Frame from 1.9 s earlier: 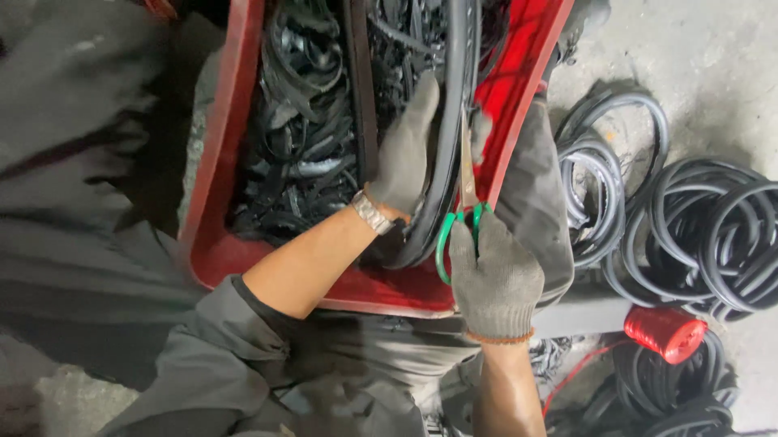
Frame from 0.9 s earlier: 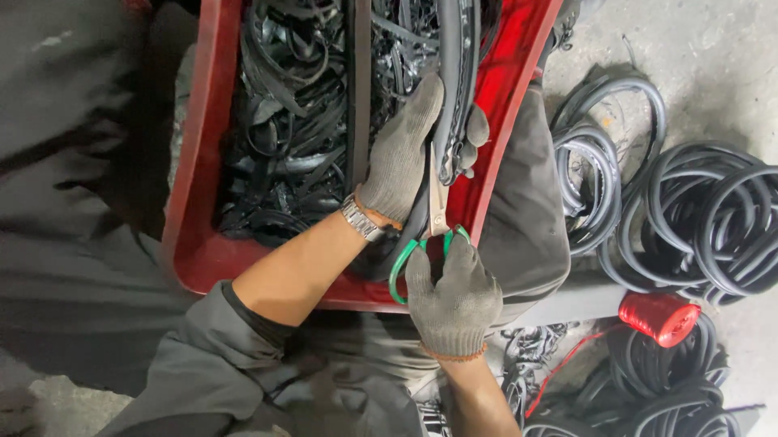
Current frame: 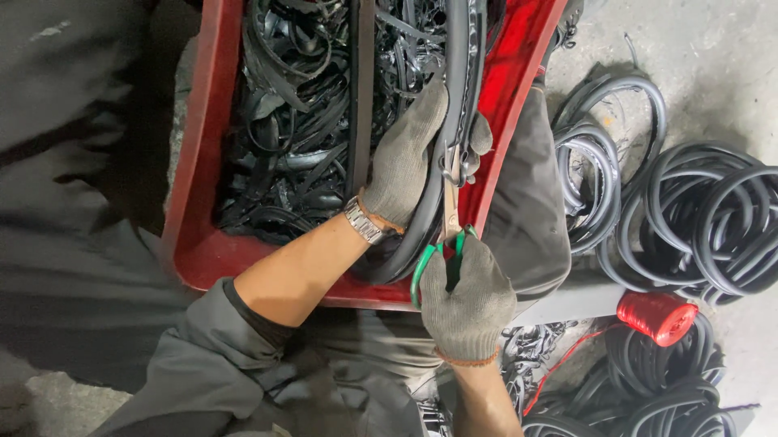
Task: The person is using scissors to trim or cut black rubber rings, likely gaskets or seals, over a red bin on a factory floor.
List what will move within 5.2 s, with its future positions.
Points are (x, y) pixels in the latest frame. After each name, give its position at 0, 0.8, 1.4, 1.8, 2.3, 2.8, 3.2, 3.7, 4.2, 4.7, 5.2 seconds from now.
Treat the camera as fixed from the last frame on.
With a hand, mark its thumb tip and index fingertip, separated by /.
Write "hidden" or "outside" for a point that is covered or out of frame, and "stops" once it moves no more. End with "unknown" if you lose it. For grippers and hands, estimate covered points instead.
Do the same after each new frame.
green-handled scissors: (449, 228) (483, 253) (448, 273) (461, 230) (455, 230) (455, 224) (458, 226) (467, 261) (435, 239) (438, 224) (440, 243)
black rubber ring: (456, 119) (442, 124) (452, 128) (461, 125) (463, 129) (452, 128) (446, 128) (511, 108) (459, 120) (449, 118) (446, 116)
left hand: (430, 84)/(478, 82) (420, 87)/(464, 101) (438, 96)/(473, 97) (443, 123)/(478, 119) (439, 131)/(477, 109) (432, 123)/(470, 105) (402, 67)/(455, 74) outside/(547, 10) (439, 90)/(472, 110) (428, 81)/(463, 49) (423, 84)/(462, 84)
right hand: (437, 249)/(454, 238) (488, 270)/(497, 279) (444, 298)/(453, 281) (444, 256)/(463, 246) (435, 255)/(458, 244) (440, 251)/(468, 240) (449, 255)/(463, 250) (443, 284)/(474, 270) (416, 262)/(442, 261) (421, 248)/(442, 243) (427, 260)/(445, 252)

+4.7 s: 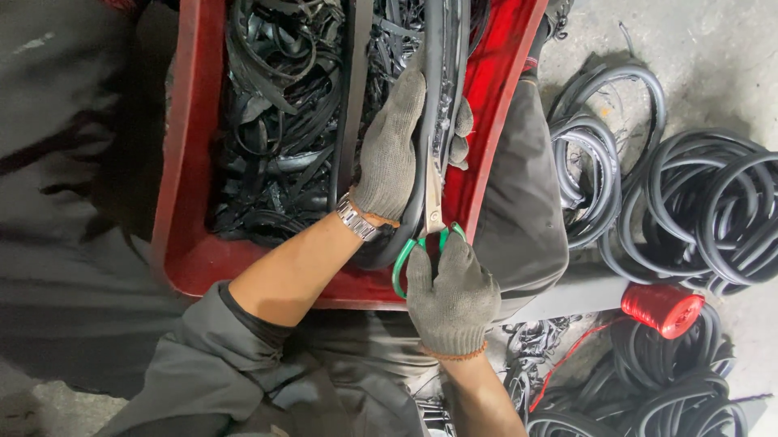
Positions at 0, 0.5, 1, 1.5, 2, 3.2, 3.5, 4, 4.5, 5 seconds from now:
green-handled scissors: (433, 222) (435, 241) (444, 215) (441, 218) (443, 211) (457, 194) (462, 194) (459, 214) (474, 223) (455, 215)
black rubber ring: (438, 115) (435, 113) (443, 114) (449, 114) (445, 115) (447, 113) (448, 113) (459, 116) (460, 101) (439, 86)
left hand: (413, 78)/(449, 45) (410, 82)/(450, 80) (419, 104)/(456, 77) (423, 105)/(456, 71) (420, 105)/(453, 78) (431, 120)/(458, 94) (426, 113)/(464, 94) (425, 120)/(460, 103) outside (402, 15)/(475, 73)
right hand: (417, 247)/(438, 241) (422, 259)/(440, 250) (427, 238)/(448, 237) (422, 241)/(450, 232) (428, 236)/(442, 233) (440, 224)/(467, 211) (450, 224)/(472, 210) (441, 240)/(465, 217) (476, 240)/(446, 235) (443, 241)/(463, 227)

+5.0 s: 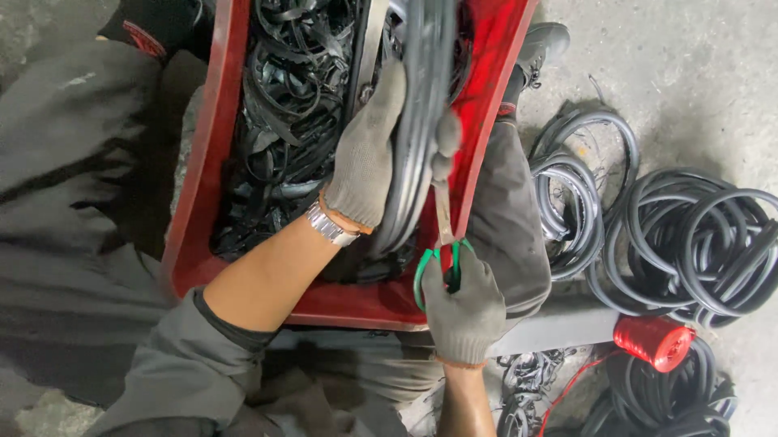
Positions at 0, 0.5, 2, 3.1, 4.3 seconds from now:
green-handled scissors: (444, 235) (421, 249) (429, 239) (429, 254) (436, 235)
black rubber ring: (418, 121) (425, 126) (418, 137) (427, 132) (431, 133)
left hand: (385, 68)/(449, 111) (402, 114)/(455, 101) (392, 115)/(443, 105) (402, 131)/(440, 152) (410, 141)/(440, 160)
right hand: (434, 259)/(451, 247) (405, 274)/(440, 252) (423, 261)/(435, 245) (415, 281)/(442, 264) (422, 262)/(448, 248)

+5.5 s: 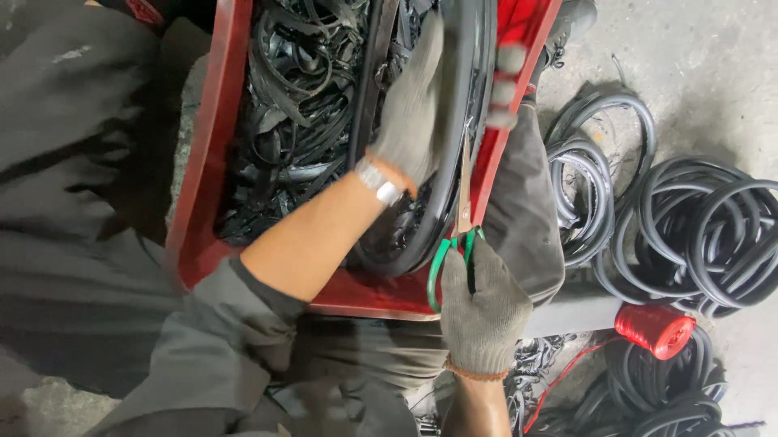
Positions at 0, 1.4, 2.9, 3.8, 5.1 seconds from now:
green-handled scissors: (462, 225) (444, 232) (475, 238) (401, 247) (457, 156)
black rubber ring: (457, 121) (439, 124) (452, 125) (393, 81) (435, 108)
left hand: (422, 17)/(494, 38) (424, 56)/(469, 79) (427, 77)/(476, 73) outside (417, 121)/(440, 77)
right hand: (454, 252)/(472, 231) (433, 254)/(452, 246) (469, 256)/(470, 235) (397, 271)/(416, 247) (460, 176)/(447, 164)

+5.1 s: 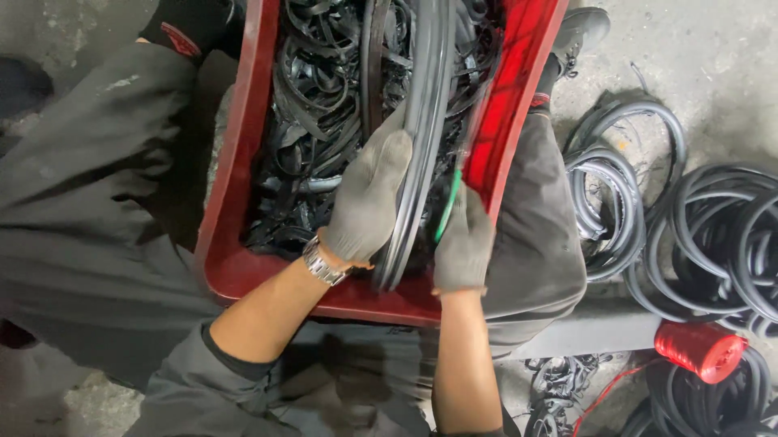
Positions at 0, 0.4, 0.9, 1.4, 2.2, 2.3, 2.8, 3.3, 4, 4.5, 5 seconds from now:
green-handled scissors: (458, 172) (448, 231) (460, 248) (433, 272) (420, 246) (408, 247) (396, 257) (405, 241) (427, 198) (457, 197) (450, 250)
black rubber ring: (423, 127) (414, 127) (437, 136) (428, 143) (396, 94) (394, 99) (394, 109) (399, 116) (416, 114) (437, 127) (444, 141)
left hand: (403, 139)/(428, 100) (417, 102)/(422, 67) (469, 143)/(429, 119) (450, 106)/(447, 86) (393, 94)/(398, 79) (382, 89)/(373, 41) (378, 92)/(371, 35) (388, 98)/(378, 49) (404, 126)/(394, 75) (416, 201)/(407, 151) (461, 93)/(476, 71)
right hand: (461, 191)/(450, 181) (424, 256)/(425, 241) (421, 267)/(437, 247) (394, 286)/(413, 275) (417, 267)/(413, 249) (406, 268)/(411, 247) (392, 279)/(405, 257) (397, 264)/(409, 245) (421, 218)/(427, 213) (432, 221)/(439, 202) (425, 274)/(425, 258)

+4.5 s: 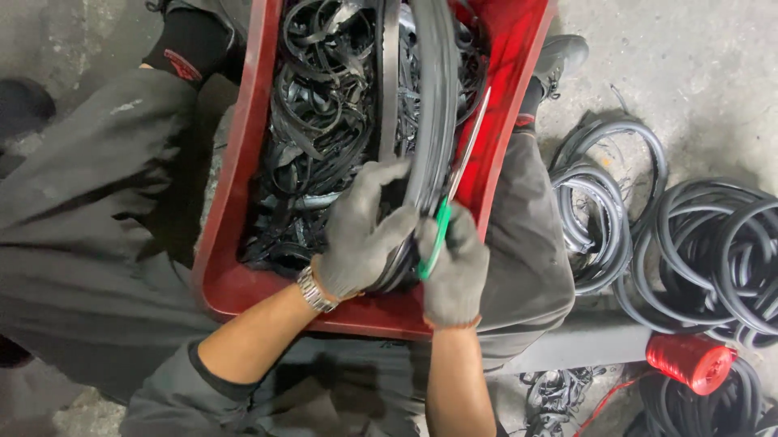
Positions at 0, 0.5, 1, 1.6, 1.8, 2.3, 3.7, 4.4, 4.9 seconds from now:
green-handled scissors: (449, 200) (444, 252) (422, 256) (389, 256) (388, 254) (394, 237) (440, 253) (406, 277) (390, 277)
black rubber ring: (428, 134) (434, 146) (412, 109) (374, 117) (377, 117) (383, 116) (450, 142) (392, 147) (389, 147)
left hand: (409, 203)/(400, 156) (446, 98)/(461, 80) (414, 109)/(417, 104) (360, 85)/(349, 43) (361, 80)/(354, 46) (370, 85)/(370, 57) (435, 183)/(420, 108) (397, 130)/(373, 77) (388, 121)/(368, 69)
right hand: (426, 223)/(432, 205) (420, 275)/(420, 260) (409, 279)/(417, 262) (385, 278)/(395, 261) (384, 273)/(395, 254) (387, 260)/(402, 240) (446, 247)/(431, 235) (403, 299)/(399, 291) (388, 299)/(397, 279)

